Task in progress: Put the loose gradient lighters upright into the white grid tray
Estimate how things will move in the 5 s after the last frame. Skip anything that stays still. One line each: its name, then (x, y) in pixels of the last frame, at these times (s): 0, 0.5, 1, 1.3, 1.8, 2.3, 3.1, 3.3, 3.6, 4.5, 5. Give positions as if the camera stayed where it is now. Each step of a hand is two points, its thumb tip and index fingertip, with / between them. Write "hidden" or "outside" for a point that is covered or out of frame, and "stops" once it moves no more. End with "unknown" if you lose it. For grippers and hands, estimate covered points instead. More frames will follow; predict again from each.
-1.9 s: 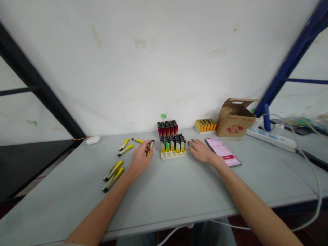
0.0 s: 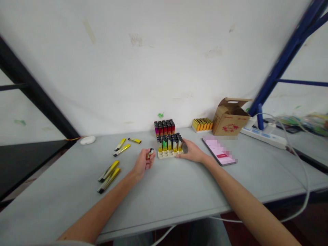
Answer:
yellow-silver gradient lighter: (150, 154) (149, 153) (146, 152) (145, 152) (147, 153) (150, 153) (163, 154) (167, 149) (171, 149) (170, 147) (170, 147)
yellow-silver gradient lighter: (122, 150) (122, 150) (122, 150) (122, 150) (122, 150) (122, 150) (122, 150) (122, 150) (127, 151) (140, 155) (144, 149)
left hand: (152, 150)/(151, 158) (150, 147)/(150, 158) (147, 146)/(147, 157) (147, 145)/(147, 157) (148, 147)/(148, 159) (151, 146)/(155, 149) (168, 159)/(169, 159) (166, 156)/(167, 153) (141, 146)/(141, 141) (143, 156)/(141, 153) (147, 149)/(146, 147)
right hand: (177, 157)/(177, 138) (176, 157)/(177, 139) (176, 157)/(178, 140) (176, 157)/(177, 140) (176, 157)/(178, 141) (176, 157)/(178, 137) (167, 154)/(165, 151) (169, 150)/(167, 147) (172, 149)/(169, 146) (175, 148)/(170, 140) (175, 150)/(171, 138)

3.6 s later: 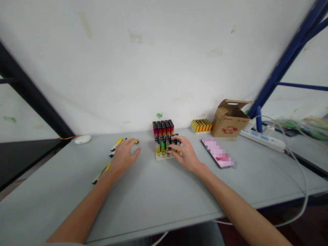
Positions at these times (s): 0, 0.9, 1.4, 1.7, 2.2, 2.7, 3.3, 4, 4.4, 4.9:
yellow-silver gradient lighter: (124, 152) (138, 156) (142, 150) (148, 153) (161, 161) (177, 151) (186, 147) (185, 145) (181, 146) (164, 158)
left hand: (139, 147)/(139, 142) (140, 158)/(138, 154) (145, 151)/(144, 148) (151, 154)/(146, 145) (162, 163)/(159, 148) (153, 153)/(154, 147) (155, 156)/(157, 155) (155, 157)/(157, 157) (156, 156)/(158, 156) (164, 166)/(165, 160)
right hand: (170, 151)/(167, 148) (174, 150)/(168, 141) (173, 152)/(170, 139) (169, 159)/(164, 151) (164, 168)/(162, 164) (175, 155)/(175, 154) (188, 139)/(188, 153) (188, 137)/(185, 151) (183, 140)/(176, 144) (165, 163)/(164, 158)

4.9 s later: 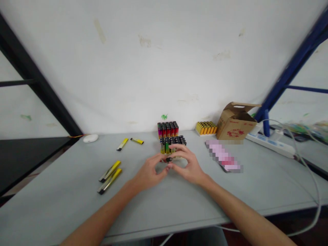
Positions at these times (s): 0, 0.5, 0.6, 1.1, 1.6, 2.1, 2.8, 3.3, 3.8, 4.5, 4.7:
yellow-silver gradient lighter: (170, 159) (165, 159) (157, 154) (153, 157) (154, 159) (152, 157) (152, 156) (154, 157) (155, 156) stops
left hand: (168, 167)/(170, 161) (168, 163)/(171, 163) (163, 158)/(164, 156) (155, 148)/(153, 163) (158, 149)/(158, 163) (157, 150)/(155, 161) (155, 149)/(153, 162) (155, 149)/(154, 163) (158, 149)/(159, 153) (157, 146)/(158, 152) (159, 147)/(162, 151)
right hand: (170, 164)/(169, 159) (176, 157)/(171, 152) (191, 144)/(184, 141) (196, 143)/(193, 145) (191, 142)/(189, 146) (192, 140)/(191, 148) (192, 142)/(191, 149) (192, 142)/(191, 149) (191, 142)/(189, 149) (188, 145)/(186, 150) (189, 144)/(187, 146)

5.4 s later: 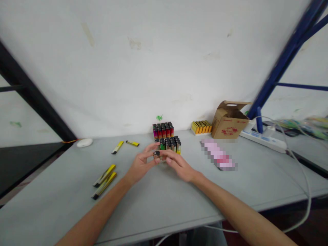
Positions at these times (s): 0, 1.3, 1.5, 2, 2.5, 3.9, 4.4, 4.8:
yellow-silver gradient lighter: (157, 156) (165, 159) (164, 161) (177, 149) (193, 139) (194, 141) (191, 142) (189, 141)
left hand: (160, 159)/(163, 153) (167, 160)/(165, 167) (166, 159)/(168, 161) (166, 159)/(164, 150) (160, 155)/(164, 161) (160, 156)/(162, 167) (159, 155)/(161, 168) (158, 154)/(160, 166)
right hand: (167, 159)/(158, 156) (167, 150)/(162, 165) (167, 151)/(158, 164) (182, 138)/(176, 156) (193, 133)/(187, 135) (194, 136)/(197, 145) (191, 137)/(193, 146) (187, 138)/(185, 140)

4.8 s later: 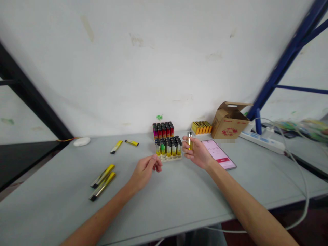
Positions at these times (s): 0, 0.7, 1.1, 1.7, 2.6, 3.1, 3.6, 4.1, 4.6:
yellow-silver gradient lighter: (190, 141) (187, 144) (177, 158) (157, 157) (159, 153) stops
yellow-silver gradient lighter: (132, 143) (132, 143) (132, 143) (132, 143) (132, 143) (132, 143) (136, 147) (139, 151) (139, 149)
left hand: (158, 154)/(161, 167) (162, 159)/(163, 163) (169, 167)/(170, 160) (158, 155)/(157, 155) (161, 155)/(159, 157) (161, 155)/(159, 155) (146, 146)/(141, 140) (145, 149)/(142, 143) (138, 151)/(138, 143)
right hand: (188, 138)/(186, 140) (184, 143)/(178, 142) (176, 154)/(165, 150) (186, 141)/(185, 137) (182, 142)/(179, 141) stops

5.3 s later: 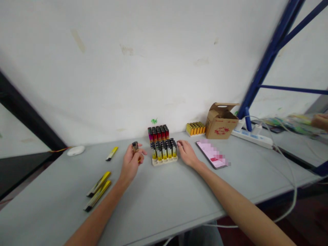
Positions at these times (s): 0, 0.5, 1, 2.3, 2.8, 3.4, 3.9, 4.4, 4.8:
yellow-silver gradient lighter: (137, 152) (141, 157) (142, 160) (137, 159) (136, 158) (140, 159) (146, 158) (158, 163) (177, 144)
left hand: (143, 149)/(141, 147) (137, 145)/(143, 156) (141, 147)/(148, 159) (137, 152)/(138, 166) (137, 152)/(138, 165) (138, 147)/(144, 158) (147, 156)/(150, 155) (161, 161)/(163, 163) (159, 157)/(163, 163)
right hand: (178, 144)/(176, 144) (181, 144)/(181, 142) (180, 150)/(183, 144) (180, 150)/(182, 145) (180, 150)/(182, 145) (180, 150)/(182, 145) (185, 140)/(184, 134) (163, 159)/(158, 156) (182, 139)/(175, 138)

